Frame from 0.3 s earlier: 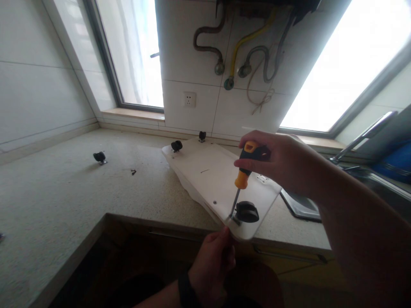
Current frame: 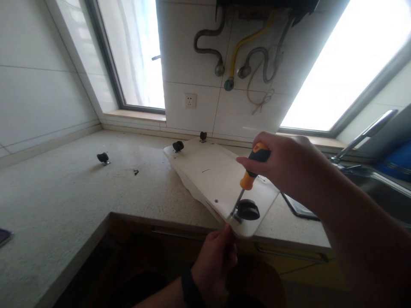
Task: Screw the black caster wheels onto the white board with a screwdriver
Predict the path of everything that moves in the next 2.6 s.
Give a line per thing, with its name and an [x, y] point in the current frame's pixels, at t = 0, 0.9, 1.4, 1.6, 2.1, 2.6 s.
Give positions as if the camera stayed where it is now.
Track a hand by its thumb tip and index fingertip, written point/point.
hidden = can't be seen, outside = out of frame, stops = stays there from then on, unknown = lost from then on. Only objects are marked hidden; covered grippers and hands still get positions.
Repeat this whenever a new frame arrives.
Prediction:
yellow and black screwdriver: [248, 180] [246, 179] [235, 179] [235, 179] [275, 188] [306, 195]
white board with casters: [223, 179] [222, 179] [221, 179] [219, 177] [219, 174] [214, 174]
left hand: [231, 222]/[237, 239] [230, 222]/[236, 238] [227, 219]/[232, 236] [222, 218]/[228, 236] [213, 212]/[217, 227] [176, 200]/[175, 214]
right hand: [235, 159]/[259, 159] [234, 158]/[259, 157] [233, 164]/[227, 151] [227, 163]/[243, 158] unknown

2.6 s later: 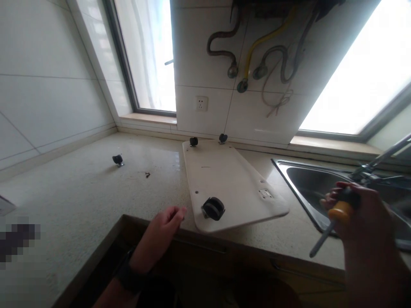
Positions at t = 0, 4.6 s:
yellow and black screwdriver: [339, 214] [283, 216]
left hand: [188, 209]/[186, 223] [179, 192]/[178, 183]
right hand: [329, 183]/[331, 197] [314, 200]/[303, 204]

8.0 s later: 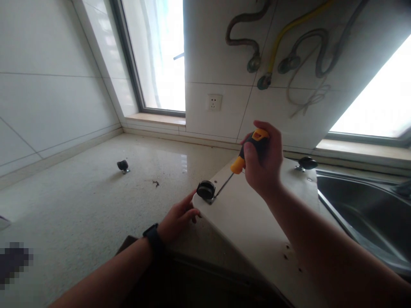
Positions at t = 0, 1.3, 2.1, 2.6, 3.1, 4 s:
yellow and black screwdriver: hidden [233, 169] [223, 162] [213, 180] [205, 183] [219, 162]
left hand: [199, 210]/[200, 190] [198, 209]/[200, 190] [201, 213]/[202, 188] [201, 229]/[207, 202] [201, 225]/[206, 199] [197, 203]/[197, 210]

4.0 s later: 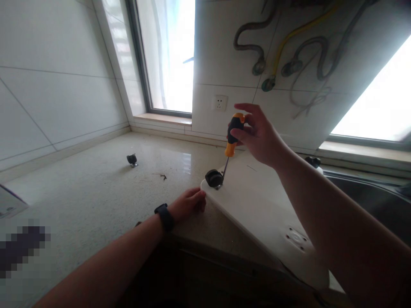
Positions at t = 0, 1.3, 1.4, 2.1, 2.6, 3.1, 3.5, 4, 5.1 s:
left hand: [207, 191]/[206, 199] [207, 189]/[208, 210] stops
right hand: [230, 133]/[232, 110] [231, 130]/[243, 132] [236, 136]/[234, 131] [243, 140]/[234, 132] [237, 142]/[227, 128] [227, 138]/[233, 132] [224, 136]/[239, 134] [229, 136]/[232, 129] [230, 135]/[219, 119]

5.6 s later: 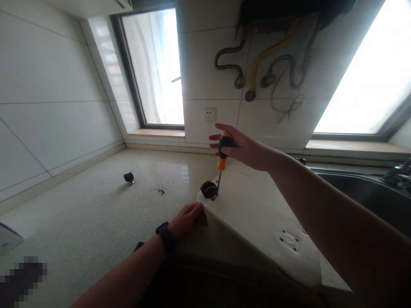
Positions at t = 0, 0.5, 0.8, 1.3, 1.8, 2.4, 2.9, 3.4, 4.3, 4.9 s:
yellow and black screwdriver: [222, 163] [222, 163] [222, 163] [221, 162] [222, 163] [221, 162] [263, 148] [358, 245] [329, 277] hidden
left hand: [204, 201]/[205, 222] [204, 201]/[205, 222] [203, 201]/[205, 221] [203, 201]/[204, 221] [203, 201]/[205, 221] [202, 200]/[204, 220] [201, 200]/[204, 219] [204, 203]/[210, 220] [221, 222]/[219, 245] [195, 196]/[195, 216]
right hand: [220, 150]/[213, 129] [213, 152]/[215, 138] [218, 153]/[216, 139] [219, 151]/[213, 135] [214, 151]/[218, 135] [217, 150]/[220, 138] [275, 123]/[280, 109] [344, 203]/[341, 209] [304, 217]/[308, 232] unknown

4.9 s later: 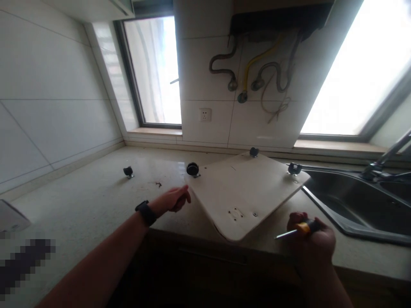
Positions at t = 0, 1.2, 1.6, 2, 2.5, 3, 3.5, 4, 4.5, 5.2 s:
black caster wheel: [128, 171] [131, 171] [131, 174] [133, 163] [209, 190] [234, 206] stops
left hand: [188, 184]/[189, 201] [130, 177]/[129, 166] [133, 179]/[128, 171] [139, 167]/[129, 161] [209, 201]/[204, 180] [233, 218]/[228, 198] [234, 222]/[233, 199] stops

